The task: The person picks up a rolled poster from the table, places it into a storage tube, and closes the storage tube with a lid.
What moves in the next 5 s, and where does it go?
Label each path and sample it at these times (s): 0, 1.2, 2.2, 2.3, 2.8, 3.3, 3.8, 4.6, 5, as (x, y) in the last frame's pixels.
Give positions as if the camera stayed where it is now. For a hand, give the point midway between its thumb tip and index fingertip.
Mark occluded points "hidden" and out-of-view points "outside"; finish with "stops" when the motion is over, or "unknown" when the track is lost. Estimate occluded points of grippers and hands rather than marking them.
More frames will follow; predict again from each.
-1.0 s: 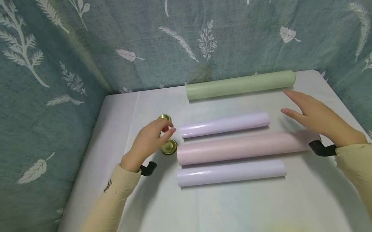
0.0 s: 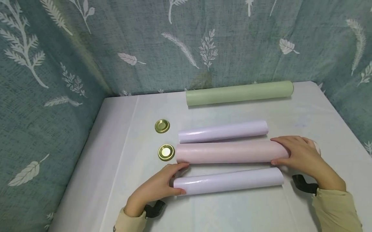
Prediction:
pink storage tube: (248, 152) (252, 143) (259, 139) (261, 139) (261, 137) (263, 137) (264, 139) (261, 142) (259, 144)
rolled lavender poster: (228, 181) (207, 166) (176, 153) (173, 151) (159, 149) (145, 149) (142, 146) (146, 148) (151, 149)
left hand: (183, 179) (159, 153) (130, 142) (128, 142) (114, 144) (99, 148) (96, 149) (101, 147) (106, 146)
right hand: (265, 151) (267, 144) (274, 142) (276, 142) (278, 141) (281, 141) (283, 141) (278, 143) (275, 145)

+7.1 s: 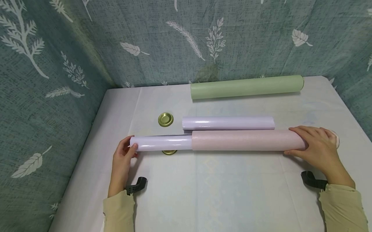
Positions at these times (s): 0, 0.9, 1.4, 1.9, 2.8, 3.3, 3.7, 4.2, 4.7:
rolled lavender poster: (180, 142) (186, 142) (187, 142) (189, 142) (181, 143) (178, 142) stops
left hand: (131, 140) (136, 141) (137, 144) (139, 145) (144, 145) (146, 146) (148, 146) (151, 147) (154, 147)

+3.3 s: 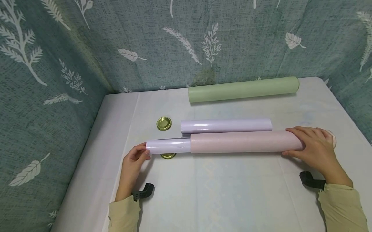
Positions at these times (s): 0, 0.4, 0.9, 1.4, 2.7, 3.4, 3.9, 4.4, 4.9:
rolled lavender poster: (177, 146) (175, 146) (174, 146) (175, 146) (179, 145) (182, 145) (183, 145) (186, 145) (188, 145)
left hand: (145, 150) (147, 150) (150, 151) (152, 150) (161, 151) (168, 151) (172, 152) (176, 152) (180, 152)

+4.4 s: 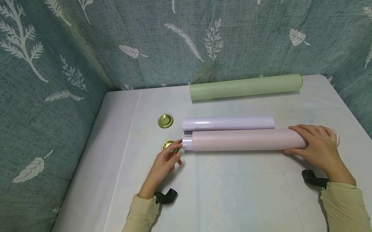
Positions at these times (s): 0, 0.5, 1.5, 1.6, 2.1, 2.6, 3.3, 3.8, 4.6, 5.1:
left hand: (178, 149) (182, 149) (189, 149) (189, 149) (190, 150) (185, 147) (165, 141) (167, 141) (177, 132) (173, 136)
right hand: (282, 140) (282, 141) (282, 141) (281, 140) (281, 141) (282, 141) (281, 139) (271, 137) (244, 127) (242, 130)

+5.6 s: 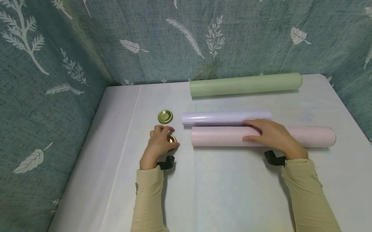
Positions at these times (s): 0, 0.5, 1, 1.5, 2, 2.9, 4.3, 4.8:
pink storage tube: (264, 136) (263, 137) (263, 138) (262, 139) (261, 138) (255, 138) stops
round gold lid: (170, 142) (166, 136) (162, 138) (163, 136) (167, 139) (180, 140) (182, 140) (183, 141)
left hand: (172, 137) (167, 133) (158, 135) (154, 139) (162, 138) (175, 138) (180, 140) (179, 135)
right hand: (238, 130) (236, 136) (236, 137) (235, 138) (234, 138) (231, 138) stops

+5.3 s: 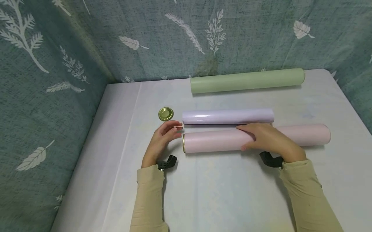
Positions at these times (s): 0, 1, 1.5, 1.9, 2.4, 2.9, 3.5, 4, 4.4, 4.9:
rolled lavender poster: (228, 116) (228, 116) (225, 117) (218, 116) (214, 116) (212, 115) (206, 117) (201, 115) (191, 114) (191, 117)
green storage tube: (248, 81) (248, 81) (248, 81) (248, 81) (246, 81) (249, 84) (252, 84) (263, 84) (268, 88) (266, 102)
left hand: (173, 127) (180, 119) (180, 123) (173, 121) (169, 120) (166, 119) (160, 113) (159, 112) (152, 113) (152, 113)
right hand: (233, 138) (241, 123) (232, 88) (228, 81) (228, 80) (232, 86) (239, 85) (253, 84) (259, 89) (256, 101)

